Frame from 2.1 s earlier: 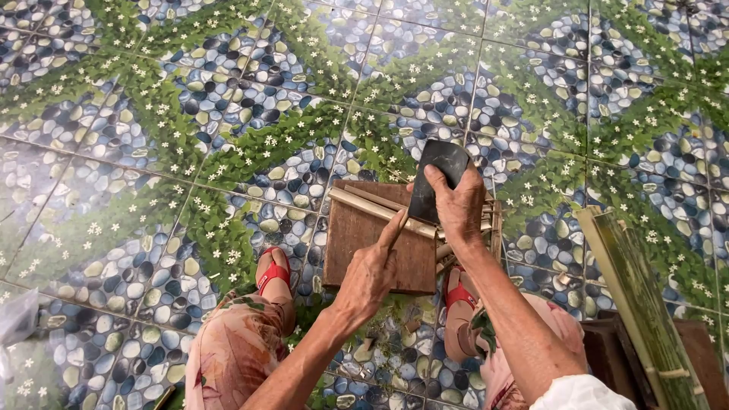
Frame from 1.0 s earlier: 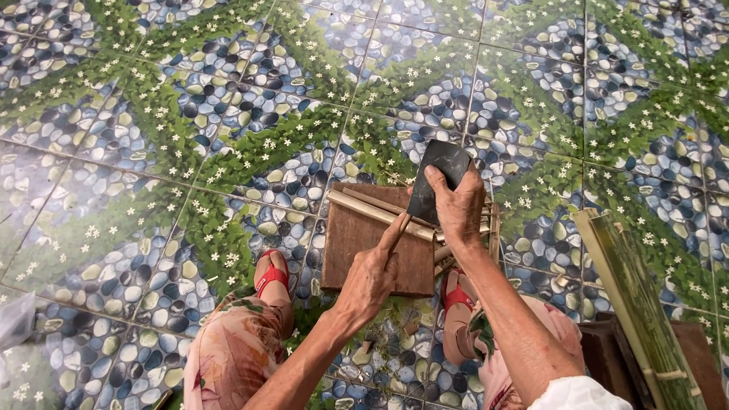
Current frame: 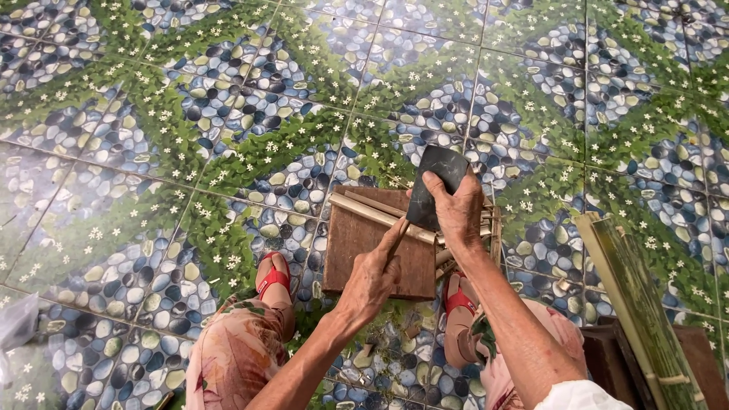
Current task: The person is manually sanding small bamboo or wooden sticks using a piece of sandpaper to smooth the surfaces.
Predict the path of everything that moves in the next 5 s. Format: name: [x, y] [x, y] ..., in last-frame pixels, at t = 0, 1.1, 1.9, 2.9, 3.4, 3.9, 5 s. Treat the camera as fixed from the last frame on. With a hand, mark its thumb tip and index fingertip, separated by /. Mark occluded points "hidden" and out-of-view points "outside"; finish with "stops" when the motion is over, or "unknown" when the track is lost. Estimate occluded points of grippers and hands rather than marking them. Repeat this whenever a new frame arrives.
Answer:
black sandpaper piece: [436, 186] [447, 179] [437, 185] [450, 182] [421, 198] [355, 264] [360, 278]
flat bamboo stick: [400, 232] [407, 230] [399, 231] [412, 229] [366, 226] [306, 193] [308, 225]
left hand: [394, 257]/[405, 213] [396, 257]/[409, 213] [398, 258]/[408, 210] [400, 263]/[415, 213] [361, 209]/[380, 221] [297, 191]/[310, 171] [240, 174]/[250, 153]
right hand: [413, 170]/[426, 171] [437, 164]/[448, 169] [427, 174]/[439, 168] [445, 171]/[451, 178] [408, 182]/[413, 176] [343, 261]/[345, 253] [346, 279]/[350, 274]

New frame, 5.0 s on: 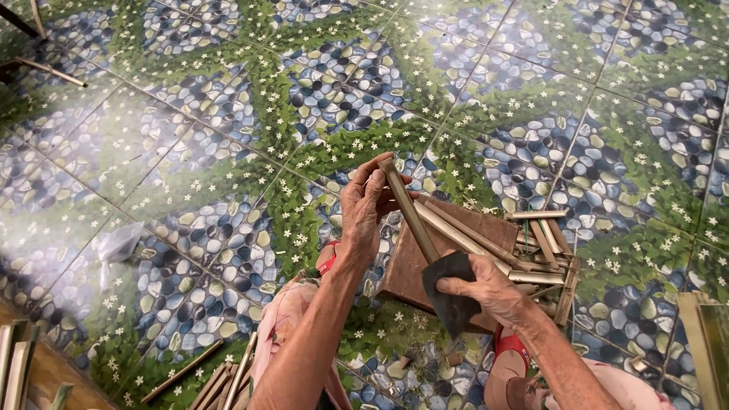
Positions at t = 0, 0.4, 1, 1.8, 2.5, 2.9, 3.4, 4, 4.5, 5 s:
black sandpaper piece: [451, 293] [456, 297] [443, 296] [441, 295] [543, 239] [553, 235] [541, 239] [539, 245] [532, 243] [532, 243]
flat bamboo stick: [418, 230] [411, 235] [415, 236] [418, 234] [456, 228] [469, 246] [464, 251] [462, 253] stops
left hand: [378, 172]/[387, 157] [376, 174]/[392, 160] [383, 179]/[389, 156] [395, 186]/[397, 157] [456, 236]/[459, 242] [466, 255]/[466, 250] [465, 257]/[466, 251] [466, 259]/[464, 255] [464, 257]/[453, 262] [463, 259]/[451, 266]
right hand: [437, 290]/[442, 286] [438, 284]/[441, 281] [432, 290]/[429, 288] [430, 291]/[429, 286] [531, 225]/[541, 214] [536, 214]/[551, 211] [521, 222]/[541, 220] [520, 229]/[533, 228] stops

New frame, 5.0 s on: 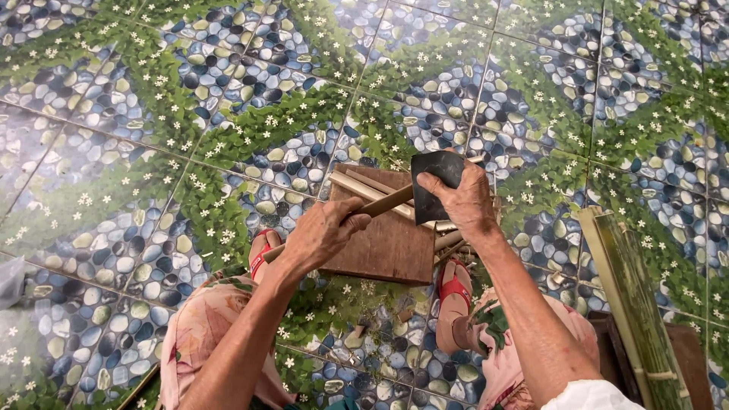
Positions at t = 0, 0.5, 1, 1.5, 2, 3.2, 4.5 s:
left hand: [371, 217]/[361, 226] [374, 220]/[366, 228] [363, 215]/[362, 212] [354, 210]/[360, 207] [351, 206]/[361, 206] [357, 207]/[356, 209] [363, 209]/[359, 211]

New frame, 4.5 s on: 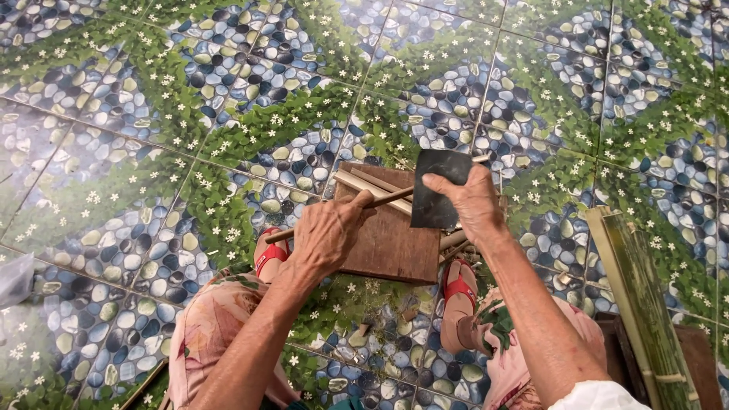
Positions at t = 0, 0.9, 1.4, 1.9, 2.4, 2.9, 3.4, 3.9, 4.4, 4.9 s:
black sandpaper piece: [440, 188] [373, 245] [375, 268] [375, 269] [371, 275] [372, 265] [371, 262] [368, 257] [408, 218] [434, 193]
flat bamboo stick: [377, 202] [345, 171] [331, 197] [326, 200] [313, 199] [325, 200] [323, 201] [330, 199] [336, 203] [387, 205]
left hand: [368, 208]/[364, 211] [351, 177]/[356, 158] [295, 146]/[300, 131] [279, 137]/[296, 138] [266, 136]/[291, 129] [275, 142]/[289, 127] [264, 140]/[271, 118] [261, 138]/[293, 127] [335, 167]/[346, 167] [398, 207]/[389, 223]
right hand: [430, 175]/[437, 167] [355, 255]/[354, 232] [364, 271]/[360, 267] [358, 275]/[359, 269] [353, 278]/[352, 276] [361, 260]/[359, 275] [359, 271]/[361, 261] [362, 255]/[369, 257] [387, 219]/[392, 207] [414, 188]/[420, 177]

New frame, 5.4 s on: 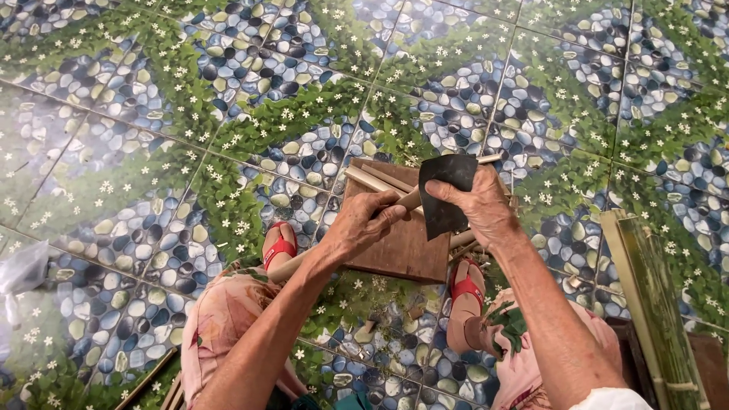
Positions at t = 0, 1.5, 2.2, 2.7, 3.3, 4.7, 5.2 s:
black sandpaper piece: [445, 194] [444, 196] [446, 194] [399, 246] [426, 212] [376, 237] [381, 244]
flat bamboo stick: [394, 210] [389, 210] [385, 216] [358, 193] [382, 167] [330, 176] [333, 188]
left hand: [407, 204]/[395, 221] [408, 204]/[396, 221] [412, 213]/[405, 224] [328, 152]/[331, 143] [343, 174]/[303, 117] [301, 142]/[296, 117] [276, 128]/[280, 117]
right hand: [428, 187]/[434, 180] [430, 189]/[434, 180] [433, 177]/[438, 176] [379, 245]/[385, 241] [417, 206]/[419, 203] [368, 239]/[365, 219] [374, 248]/[370, 232]

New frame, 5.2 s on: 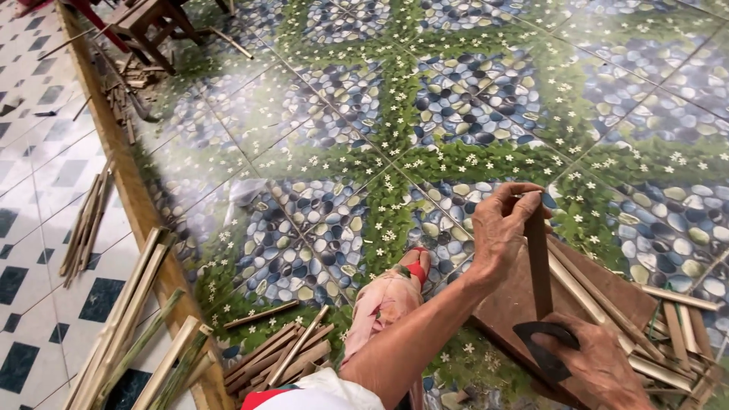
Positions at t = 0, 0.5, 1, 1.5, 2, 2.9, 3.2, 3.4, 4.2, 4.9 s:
black sandpaper piece: [547, 347] [548, 352] [543, 349] [558, 353] [567, 337] [571, 339] [571, 340] [573, 342] [587, 335] [588, 323]
flat bamboo stick: [539, 268] [538, 267] [550, 272] [548, 273] [545, 259] [552, 263] [553, 263] [554, 259] [571, 260] [576, 263]
left hand: [536, 197]/[541, 190] [528, 191]/[536, 194] [550, 209]/[558, 196] [544, 203]/[535, 190] [506, 184]/[507, 198] [522, 193]/[526, 194] [529, 199]/[531, 193] [537, 204]/[538, 197] [527, 202]/[523, 193] [513, 201]/[509, 201]
right hand: [538, 347]/[539, 329] [540, 346]/[538, 339] [532, 344]/[535, 340] [544, 336]/[544, 338] [565, 316]/[564, 316] [565, 318]/[568, 316] [567, 318]/[568, 318] [570, 320]/[569, 321] [583, 316]/[590, 314] [592, 310]/[594, 316]

